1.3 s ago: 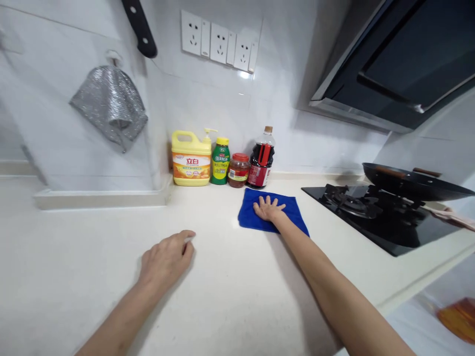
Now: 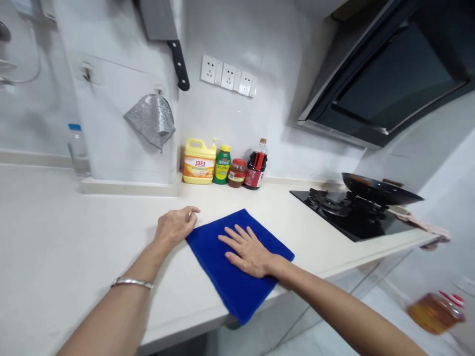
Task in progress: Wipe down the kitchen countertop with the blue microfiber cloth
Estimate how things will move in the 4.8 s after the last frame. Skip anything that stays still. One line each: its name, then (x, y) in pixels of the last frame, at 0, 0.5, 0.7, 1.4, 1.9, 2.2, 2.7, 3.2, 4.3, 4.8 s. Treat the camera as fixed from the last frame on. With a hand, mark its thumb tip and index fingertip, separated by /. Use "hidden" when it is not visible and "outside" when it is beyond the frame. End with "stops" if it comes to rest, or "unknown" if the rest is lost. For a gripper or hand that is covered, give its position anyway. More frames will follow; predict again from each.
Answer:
blue microfiber cloth: (239, 258) (271, 243) (272, 243) (273, 244) (280, 253) (304, 244) (306, 223) (305, 220) (284, 199) (281, 195)
left hand: (193, 215)/(197, 212) (196, 223)/(200, 224) (197, 222)/(200, 224) (197, 221)/(199, 223) (197, 221)/(200, 223) (199, 222)/(202, 224) (208, 224)/(208, 228) (207, 222)/(206, 226) unknown
right hand: (225, 257)/(219, 237) (257, 236)/(256, 223) (259, 236)/(257, 224) (258, 242)/(251, 229) (267, 247)/(263, 230) (292, 240)/(287, 227) (294, 218)/(291, 211) (293, 218)/(296, 211) (269, 198)/(272, 193) (267, 192)/(270, 189)

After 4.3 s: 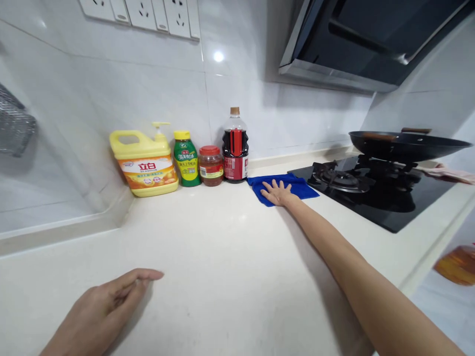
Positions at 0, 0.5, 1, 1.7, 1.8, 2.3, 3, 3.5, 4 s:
blue microfiber cloth: (281, 188) (276, 182) (278, 186) (282, 235) (281, 249) (216, 332) outside (247, 301) (281, 283)
right hand: (261, 191)/(265, 183) (258, 183)/(261, 177) (261, 190)/(264, 182) (262, 250)/(264, 227) (257, 267)/(259, 238) outside/(184, 305) (151, 340)/(168, 306) (227, 290)/(223, 258) (256, 274)/(256, 245)

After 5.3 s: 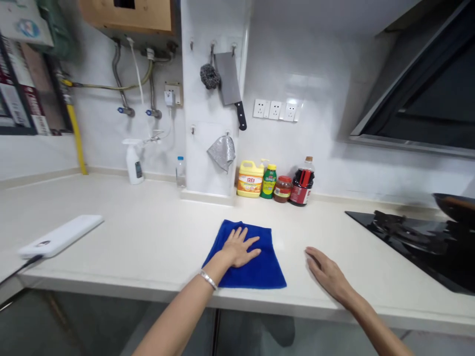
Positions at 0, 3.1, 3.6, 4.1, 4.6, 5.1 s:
blue microfiber cloth: (244, 255) (151, 209) (173, 231) (210, 247) (234, 259) (239, 244)
left hand: (262, 250)/(259, 238) (171, 201)/(160, 199) (194, 220)/(185, 213) (227, 244)/(224, 228) (257, 258)/(252, 239) (258, 240)/(255, 228)

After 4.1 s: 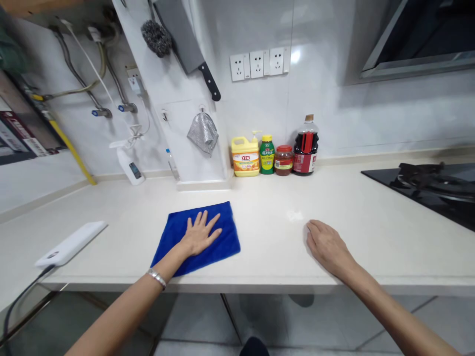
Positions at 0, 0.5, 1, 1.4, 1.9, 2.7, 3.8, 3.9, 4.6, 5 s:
blue microfiber cloth: (199, 237) (223, 247) (231, 229) (232, 234) (251, 248) (247, 239) stops
left hand: (221, 230)/(218, 215) (251, 241)/(247, 221) (253, 222)/(251, 209) (260, 233)/(256, 215) (282, 253)/(279, 227) (244, 216)/(244, 207) (212, 243)/(204, 250) (211, 243)/(203, 251) (269, 239)/(269, 222) (268, 241)/(269, 224)

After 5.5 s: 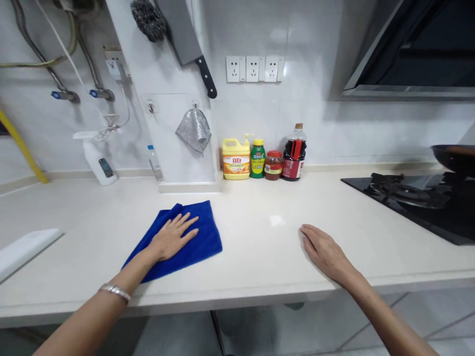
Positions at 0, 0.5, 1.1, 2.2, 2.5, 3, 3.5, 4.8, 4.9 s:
blue microfiber cloth: (179, 237) (162, 225) (176, 214) (217, 242) (220, 251) (188, 257) (116, 259) (183, 214) (196, 215)
left hand: (198, 231)/(198, 218) (182, 217)/(184, 207) (196, 210)/(197, 201) (240, 240)/(240, 223) (246, 250)/(244, 231) (207, 255)/(214, 237) (139, 245)/(144, 227) (200, 207)/(196, 198) (213, 208)/(209, 199)

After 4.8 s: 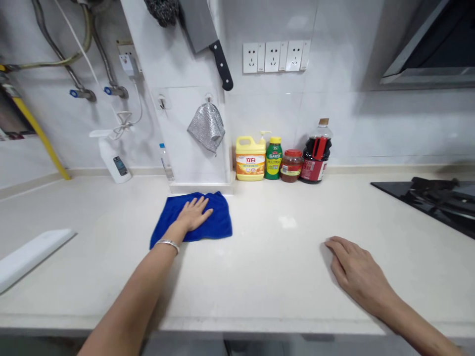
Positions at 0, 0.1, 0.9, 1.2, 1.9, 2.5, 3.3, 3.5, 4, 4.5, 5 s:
blue microfiber cloth: (194, 217) (207, 218) (240, 258) (238, 268) (162, 241) (202, 258) (257, 222) (257, 224) (259, 253) (192, 272) (146, 250)
left hand: (212, 210)/(207, 200) (225, 211)/(221, 200) (266, 251)/(254, 230) (258, 257)/(250, 235) (183, 229)/(179, 216) (225, 244)/(217, 225) (277, 215)/(267, 203) (278, 219)/(267, 206) (284, 250)/(271, 228) (215, 262)/(216, 238) (170, 236)/(170, 221)

